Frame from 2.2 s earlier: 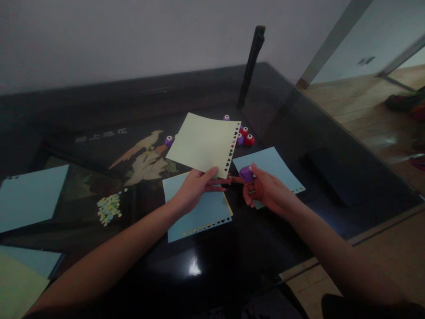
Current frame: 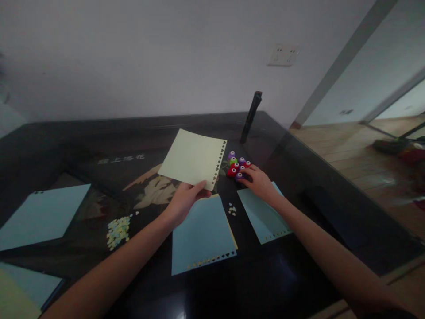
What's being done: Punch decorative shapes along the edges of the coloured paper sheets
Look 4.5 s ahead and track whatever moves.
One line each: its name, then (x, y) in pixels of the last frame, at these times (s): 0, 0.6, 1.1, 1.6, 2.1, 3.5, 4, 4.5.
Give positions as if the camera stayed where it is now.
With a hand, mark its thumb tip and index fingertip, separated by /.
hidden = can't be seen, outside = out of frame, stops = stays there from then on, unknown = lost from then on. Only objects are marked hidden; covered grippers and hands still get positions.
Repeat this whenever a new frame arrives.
pale green paper sheet: (195, 159) (221, 174) (220, 176) (219, 175) (222, 176) (269, 212) stops
left hand: (207, 183)/(208, 185) (219, 205)/(220, 207) (213, 199)/(217, 195) (197, 174)/(202, 170) (197, 173)/(195, 156) (242, 195)/(244, 191) (243, 195)/(244, 191) (207, 190)/(210, 188)
right hand: (239, 180)/(238, 175) (251, 166)/(246, 171) (246, 177)/(246, 176) (243, 181)/(245, 180) (247, 185)/(249, 182) (293, 215)/(288, 208) (293, 216)/(288, 207) (284, 207)/(277, 204)

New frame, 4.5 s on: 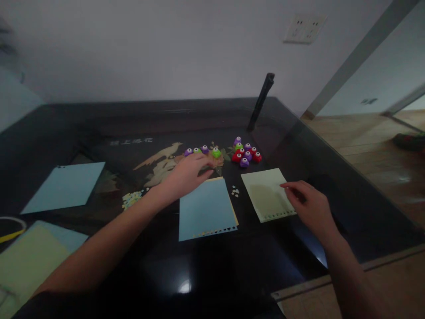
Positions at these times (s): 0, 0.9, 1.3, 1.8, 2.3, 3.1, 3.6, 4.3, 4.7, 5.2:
light blue paper sheet: (206, 208) (207, 208) (207, 208) (207, 206) (207, 190) (208, 186) (230, 177) (254, 159) (254, 159) (266, 156)
purple craft punch: (189, 152) (189, 152) (189, 152) (189, 152) (189, 152) (189, 152) (189, 152) (188, 153) (183, 151) (203, 142)
left hand: (212, 171)/(215, 169) (189, 201)/(189, 184) (187, 202)/(188, 184) (188, 202)/(190, 182) (186, 191)/(189, 187) (189, 191)/(194, 192) (199, 169)/(202, 171) (191, 158)/(192, 149) (187, 154)/(184, 151) (210, 149)/(209, 137)
right hand: (286, 191)/(279, 188) (217, 193)/(215, 180) (218, 194)/(215, 183) (220, 190)/(213, 182) (222, 174)/(223, 169) (219, 192)/(220, 192) (238, 185)/(236, 188) (256, 172)/(254, 173) (257, 172)/(255, 172) (268, 172)/(267, 173)

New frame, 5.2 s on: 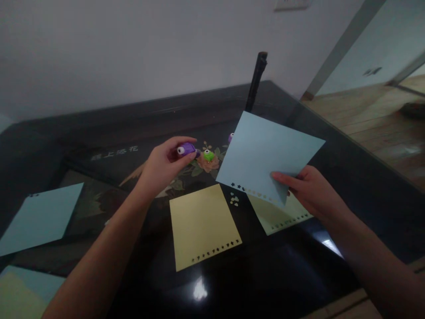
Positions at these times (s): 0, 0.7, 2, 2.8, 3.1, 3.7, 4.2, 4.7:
light blue paper sheet: (267, 157) (293, 154) (286, 165) (282, 166) stops
purple craft punch: (187, 150) (235, 188) stops
left hand: (198, 156)/(195, 141) (240, 196)/(238, 182) (241, 199)/(236, 187) (242, 197)/(238, 189) stops
right hand: (271, 175)/(270, 176) (287, 179)/(289, 180) (282, 186)/(285, 182) (280, 187)/(282, 182) (279, 187)/(282, 181) (280, 187)/(283, 186) stops

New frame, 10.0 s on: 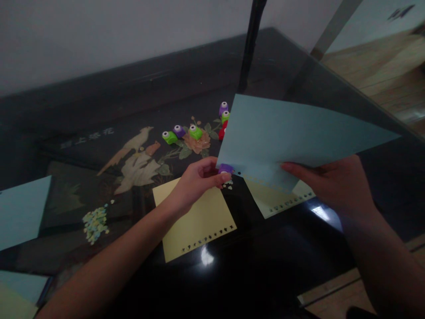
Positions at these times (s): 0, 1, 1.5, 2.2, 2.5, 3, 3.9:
light blue paper sheet: (286, 138) (287, 161) (288, 140) (286, 137) (288, 134) (296, 130) (298, 128)
purple craft punch: (226, 169) (227, 172) (227, 174) (229, 178) (227, 183) (224, 186) (221, 186)
left hand: (234, 175)/(229, 170) (236, 179)/(231, 172) (235, 179)/(231, 174) (236, 190)/(232, 168) (233, 195)/(232, 172) (229, 200)/(233, 174) (224, 196)/(230, 178)
right hand: (282, 166)/(290, 171) (286, 169)/(285, 165) (284, 170)/(293, 174) (283, 163)/(285, 159) (285, 162)/(286, 160) (289, 159)/(292, 157) (291, 159)/(292, 155)

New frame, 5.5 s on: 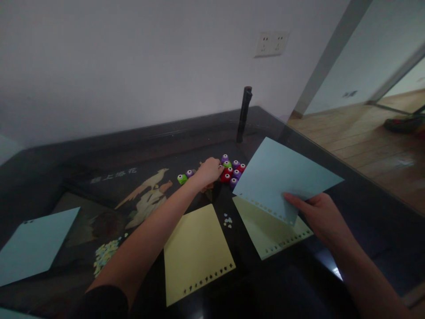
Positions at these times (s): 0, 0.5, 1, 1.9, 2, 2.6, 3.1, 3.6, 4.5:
light blue paper sheet: (282, 177) (268, 191) (256, 204) (271, 215) (271, 215) (270, 216) stops
left hand: (224, 167)/(222, 170) (224, 169)/(227, 169) (226, 183)/(233, 172) (238, 197)/(240, 194) (238, 197)/(240, 194) (238, 199)/(240, 196) (237, 198)/(240, 197) (204, 195)/(208, 192) (175, 240)/(176, 216)
right hand: (284, 195)/(281, 194) (273, 204)/(271, 203) (267, 217)/(264, 207) (280, 203)/(279, 192) (280, 204)/(278, 195) (279, 204)/(278, 193) (281, 205)/(276, 187) (277, 200)/(273, 194) (212, 226)/(202, 204)

